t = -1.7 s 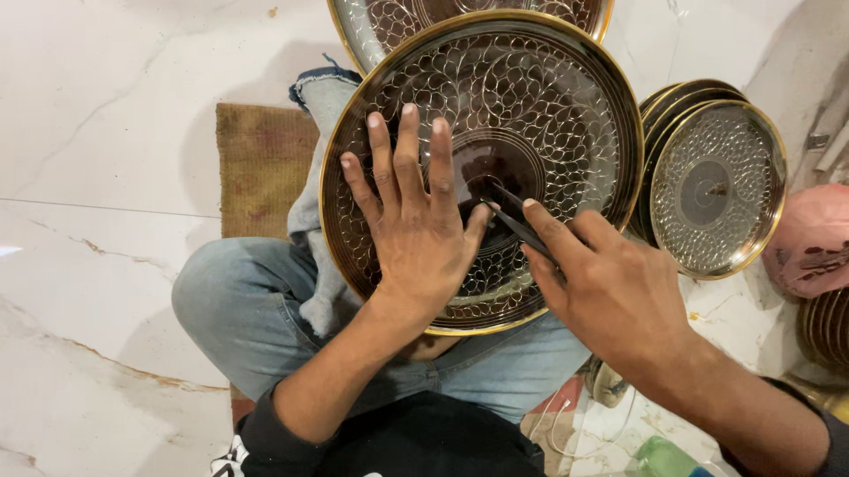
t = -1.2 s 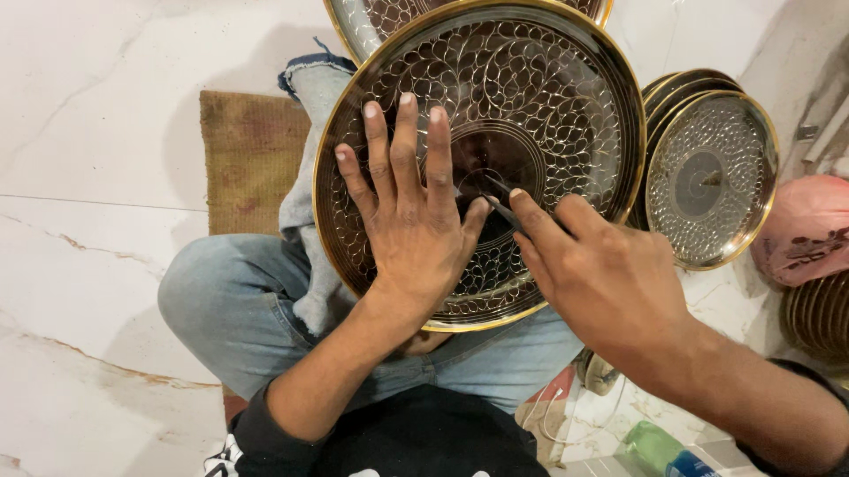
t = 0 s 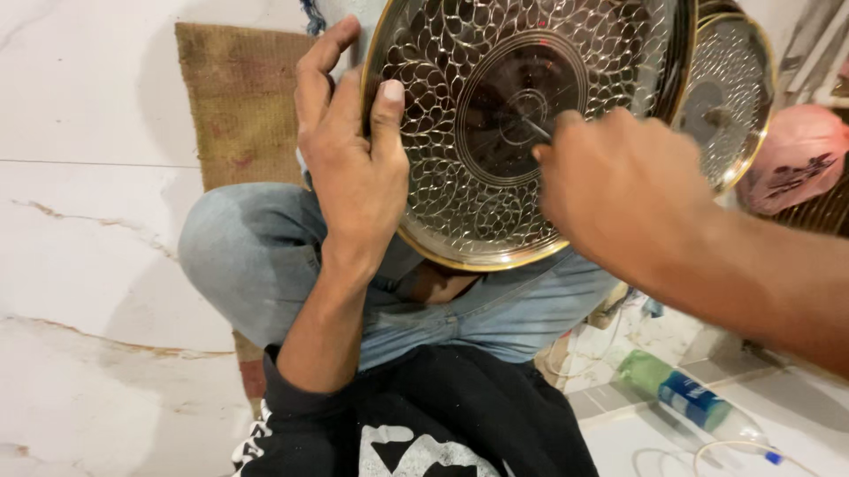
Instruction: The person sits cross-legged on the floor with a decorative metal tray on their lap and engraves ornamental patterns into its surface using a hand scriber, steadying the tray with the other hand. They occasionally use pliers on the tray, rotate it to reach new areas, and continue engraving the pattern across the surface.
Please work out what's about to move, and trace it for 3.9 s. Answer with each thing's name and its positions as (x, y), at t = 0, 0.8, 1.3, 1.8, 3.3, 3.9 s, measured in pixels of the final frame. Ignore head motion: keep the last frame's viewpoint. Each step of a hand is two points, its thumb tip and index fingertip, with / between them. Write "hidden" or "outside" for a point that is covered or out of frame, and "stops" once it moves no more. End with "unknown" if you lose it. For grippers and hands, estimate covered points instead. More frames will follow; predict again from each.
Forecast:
round engraved gold-rimmed tray: (523, 106) (529, 104) (511, 97) outside outside outside
round engraved gold-rimmed tray: (723, 106) (723, 106) (723, 106) (695, 111) (674, 92) (519, 95)
plier-like metal divider: (536, 129) (545, 129) (578, 98) (703, 221) hidden (632, 232)
left hand: (394, 83)/(389, 62) (393, 86)/(384, 61) (374, 64)/(364, 48) outside (452, 108)/(464, 64) (367, 86)/(335, 48)
right hand: (549, 166)/(579, 174) (575, 184)/(563, 158) (629, 105)/(556, 95) (699, 191)/(698, 201) (670, 237)/(671, 237) (592, 237)/(608, 208)

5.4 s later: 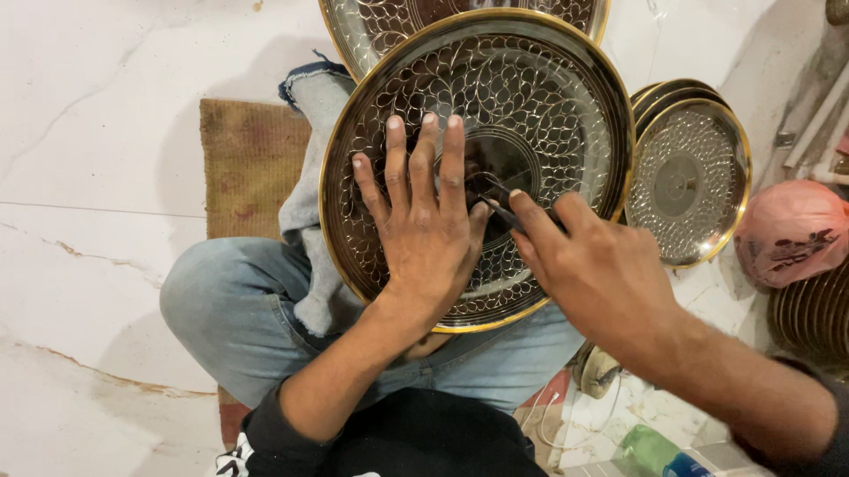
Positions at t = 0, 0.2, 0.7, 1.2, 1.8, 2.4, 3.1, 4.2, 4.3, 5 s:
round engraved gold-rimmed tray: (478, 172) (480, 176) (469, 191) (467, 196) (476, 193) (447, 20) outside outside stops
round engraved gold-rimmed tray: (685, 183) (685, 183) (685, 183) (685, 183) (685, 183) (679, 184) (669, 205) (456, 172) (457, 172) (467, 172)
plier-like metal divider: (508, 207) (506, 200) (516, 191) (516, 187) (517, 182) (709, 284) (685, 295) (609, 281) (600, 280) (506, 217)
left hand: (486, 208)/(455, 128) (455, 192)/(416, 130) (354, 171)/(358, 150) (357, 175)/(352, 143) (353, 169)/(348, 138) outside/(277, 2) outside (325, 161)/(314, 134) (336, 168)/(298, 135) (476, 206)/(425, 122)
right hand: (519, 247)/(520, 197) (569, 237)/(519, 179) (506, 212)/(524, 183) (503, 217)/(543, 208) (557, 194)/(547, 182) (699, 256)/(706, 262) (683, 270)/(696, 277) (559, 283)/(577, 256) (570, 285)/(600, 247) (513, 249)/(516, 205)

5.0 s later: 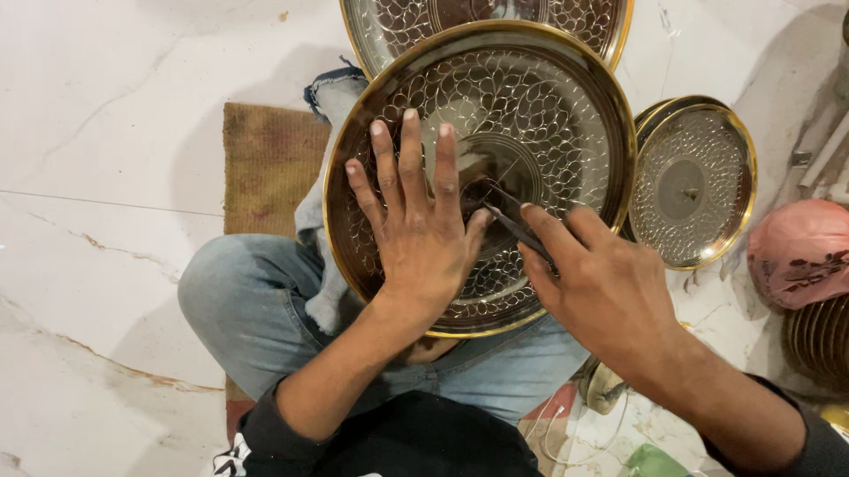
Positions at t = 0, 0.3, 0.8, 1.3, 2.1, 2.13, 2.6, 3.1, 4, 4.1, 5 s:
round engraved gold-rimmed tray: (480, 179) (481, 177) (483, 183) (481, 195) (486, 196) (486, 195) (479, 184) outside outside stops
round engraved gold-rimmed tray: (690, 187) (690, 187) (690, 187) (690, 187) (690, 187) (690, 187) (690, 187) (676, 187) outside outside (482, 187)
plier-like metal divider: (517, 221) (512, 216) (508, 213) (504, 220) (509, 229) (518, 235) (576, 168) (717, 273) hidden hidden (597, 264)
left hand: (488, 211)/(443, 129) (487, 212)/(441, 132) (395, 175)/(311, 107) (354, 161)/(358, 135) (359, 166)/(360, 141) (359, 165)/(359, 142) (345, 141)/(351, 144) outside outside (361, 69)/outside (413, 198)/(325, 131)
right hand: (523, 252)/(527, 210) (521, 254)/(525, 210) (576, 246)/(529, 194) (516, 238)/(531, 208) (525, 261)/(528, 250) (542, 243)/(549, 236) (621, 196)/(535, 170) (695, 250)/(704, 267) outside outside (580, 286)/(594, 231)

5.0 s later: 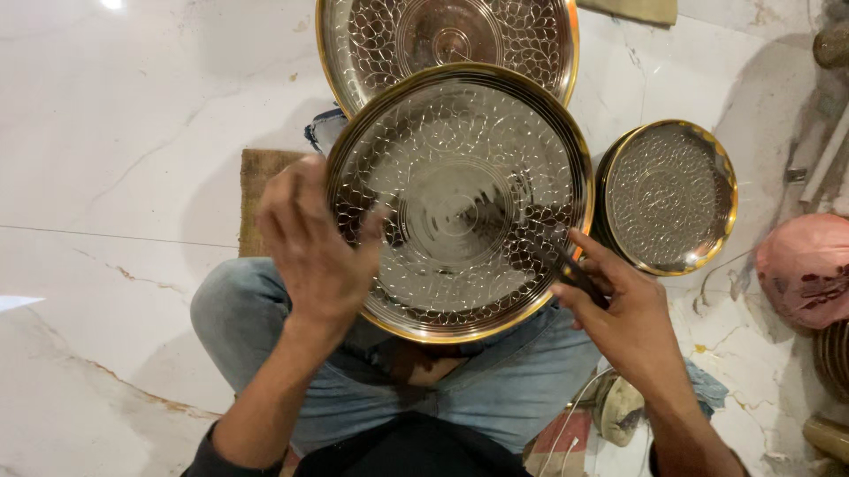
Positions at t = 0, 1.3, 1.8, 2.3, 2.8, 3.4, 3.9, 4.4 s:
round engraved gold-rimmed tray: (459, 204) (459, 204) (455, 215) (461, 216) (462, 215) (436, 206) (444, 198) (450, 197)
plier-like metal divider: (576, 272) hidden (453, 231) (469, 216) (483, 204) (693, 274) hidden hidden
left hand: (394, 214)/(314, 158) (379, 189)/(306, 140) (340, 189)/(344, 172) (342, 188)/(351, 169) (347, 188)/(353, 170) (302, 190)/(289, 155) (313, 217)/(289, 185) (333, 215)/(315, 186)
right hand: (561, 293)/(571, 241) (516, 231)/(476, 204) (448, 244)/(477, 251) (461, 245)/(481, 230) (525, 214)/(507, 211) (674, 284)/(716, 248) (585, 361)/(593, 374) (557, 407)/(566, 403)

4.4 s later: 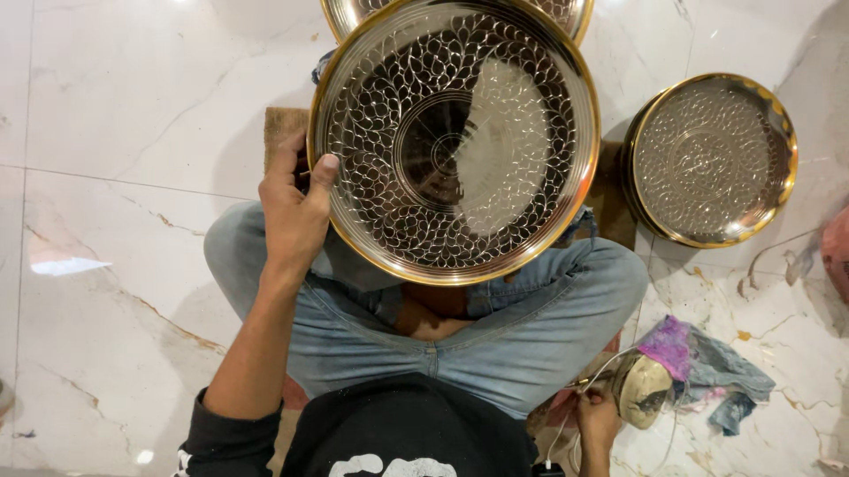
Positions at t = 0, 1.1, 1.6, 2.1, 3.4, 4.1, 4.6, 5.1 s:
round engraved gold-rimmed tray: (452, 142) (455, 142) (455, 142) (455, 142) (469, 158) (470, 169) (468, 174) (470, 167)
scriber with dark handle and brass collar: (584, 384) hidden hidden hidden (521, 233) (499, 236) (497, 236) (507, 208)
left hand: (333, 157)/(318, 129) (276, 247)/(215, 212) (502, 405)/(546, 362) outside (353, 165)/(305, 129) (334, 172)/(300, 144) (327, 185)/(294, 150) (335, 172)/(300, 141)
right hand: (579, 386)/(590, 384) (604, 406)/(605, 387) (764, 153)/(781, 147) (829, 1)/(845, 5) (481, 229)/(487, 224) (478, 234)/(510, 243) (475, 235)/(509, 244) (481, 205)/(500, 202)

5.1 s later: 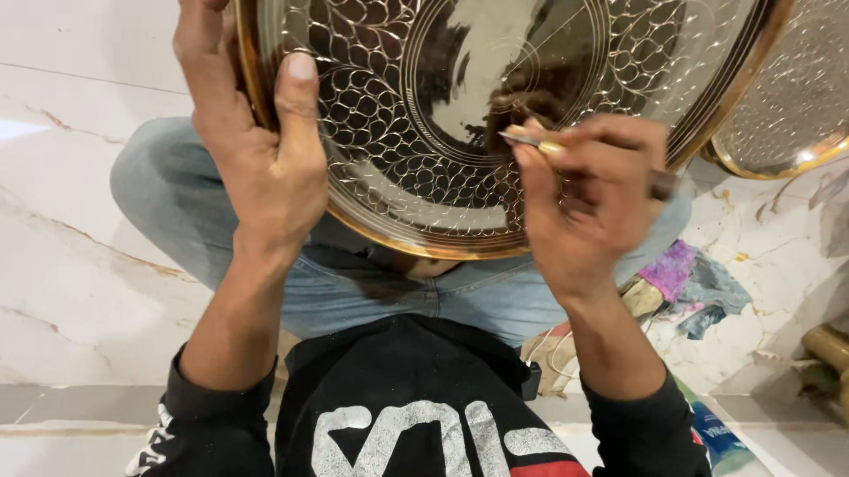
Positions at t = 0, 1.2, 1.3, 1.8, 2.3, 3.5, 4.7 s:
round engraved gold-rimmed tray: (507, 64) (517, 57) (517, 58) (521, 58) (521, 57) (505, 48) (495, 26)
scriber with dark handle and brass collar: (570, 155) (546, 140) (546, 140) (548, 134) (551, 136) (534, 126) (548, 87)
left hand: (299, 76)/(227, 17) (307, 50)/(279, 37) (303, 57)/(278, 37) (304, 55)/(280, 43) (307, 55)/(291, 60) (295, 51)/outside (298, 8)/outside
right hand: (529, 144)/(564, 147) (492, 115)/(530, 164) (492, 115)/(532, 165) (497, 112)/(540, 161) (493, 128)/(547, 166) (490, 137)/(529, 143) (500, 135)/(529, 124)

